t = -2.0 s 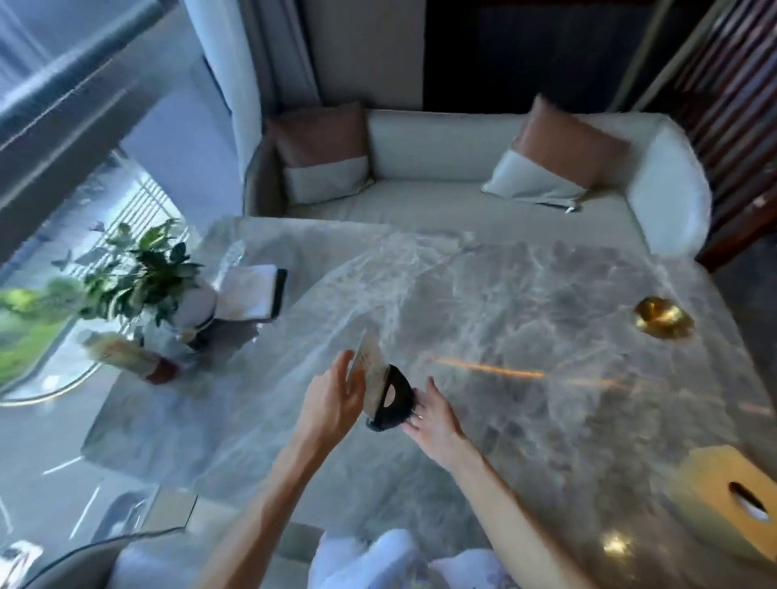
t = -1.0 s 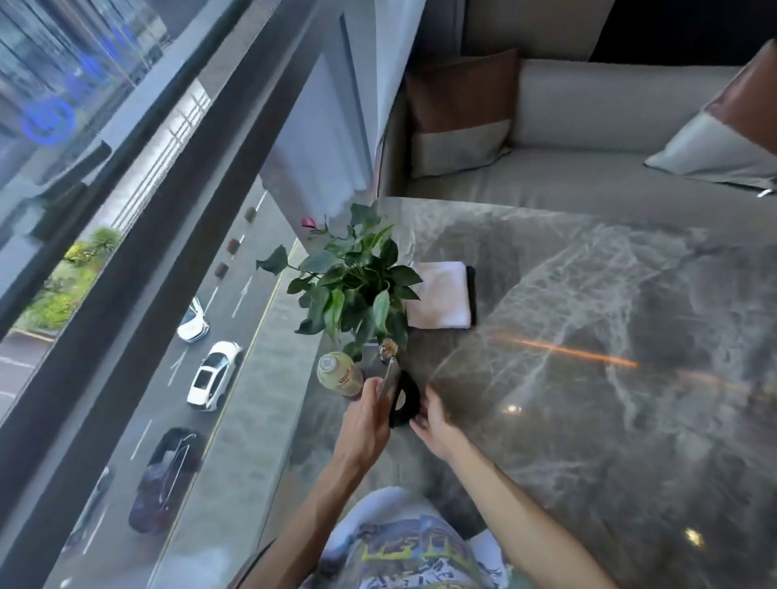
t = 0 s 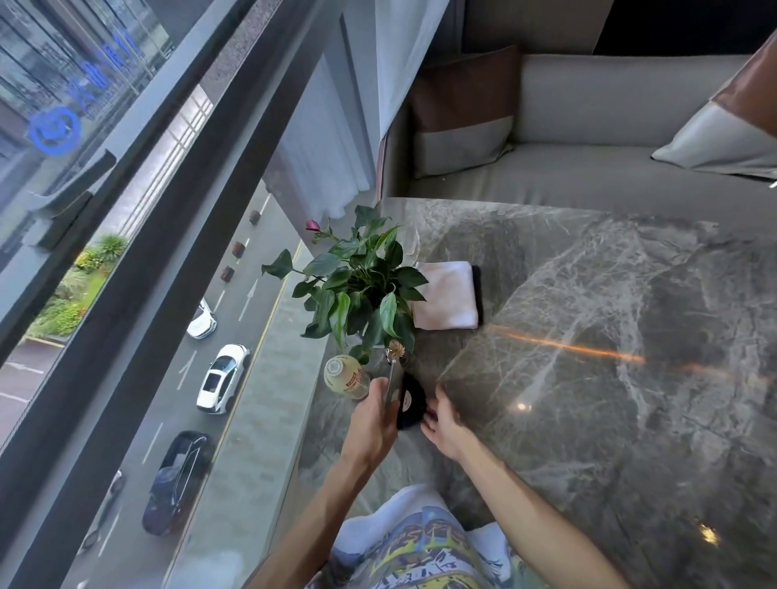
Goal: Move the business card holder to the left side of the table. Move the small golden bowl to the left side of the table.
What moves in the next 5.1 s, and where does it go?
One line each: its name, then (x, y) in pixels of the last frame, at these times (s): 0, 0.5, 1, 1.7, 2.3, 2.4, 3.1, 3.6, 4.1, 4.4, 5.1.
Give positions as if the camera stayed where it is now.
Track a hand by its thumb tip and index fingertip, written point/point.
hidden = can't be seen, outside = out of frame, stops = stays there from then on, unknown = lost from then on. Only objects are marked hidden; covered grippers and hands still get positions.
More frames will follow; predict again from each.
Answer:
small golden bowl: outside outside outside outside outside outside outside (600, 481) (480, 427) (467, 407) (464, 402)
left hand: (393, 403)/(387, 395) (476, 349)/(465, 338) outside outside outside outside (772, 467)/(741, 439) (578, 491)/(564, 472) (461, 443)/(464, 425) (455, 428)/(454, 412) (453, 419)/(457, 410)
right hand: (434, 384)/(425, 396) (533, 368)/(545, 353) outside outside outside outside outside (638, 493)/(622, 470) (505, 451)/(496, 423) (488, 437)/(481, 403) (485, 433)/(479, 400)

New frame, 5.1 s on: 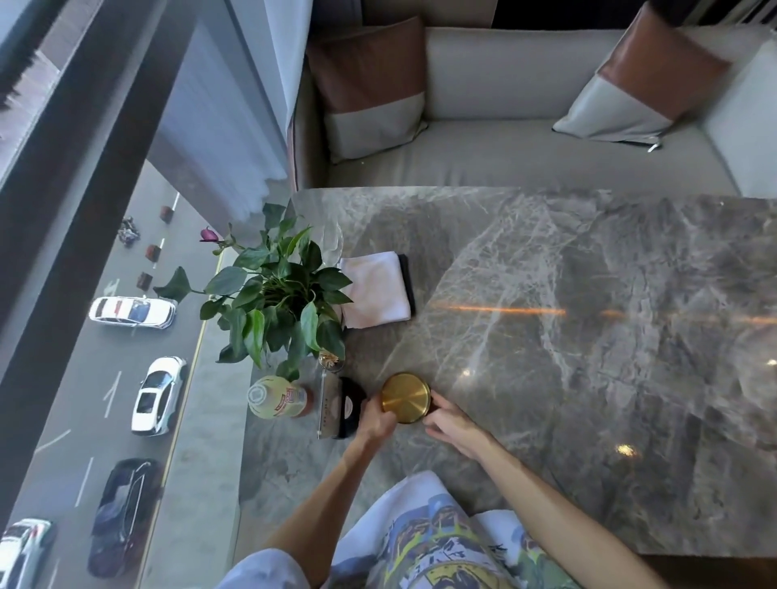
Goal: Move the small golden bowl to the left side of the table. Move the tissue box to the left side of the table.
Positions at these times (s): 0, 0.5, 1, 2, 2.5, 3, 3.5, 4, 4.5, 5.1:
yellow tissue box: outside outside outside outside outside (716, 436) (631, 464) (486, 470) (393, 478) (369, 481)
left hand: (396, 416)/(399, 406) (415, 407)/(397, 388) (609, 406)/(589, 376) outside outside (764, 449)/(681, 422) (661, 508)/(604, 476) (481, 497)/(449, 447) (383, 495)/(370, 472) (358, 498)/(340, 463)
right hand: (428, 425)/(419, 392) (456, 392)/(471, 373) (711, 441)/(729, 414) outside outside (760, 468)/(748, 436) (676, 456)/(661, 449) (522, 465)/(506, 470) (408, 481)/(421, 467) (377, 482)/(403, 462)

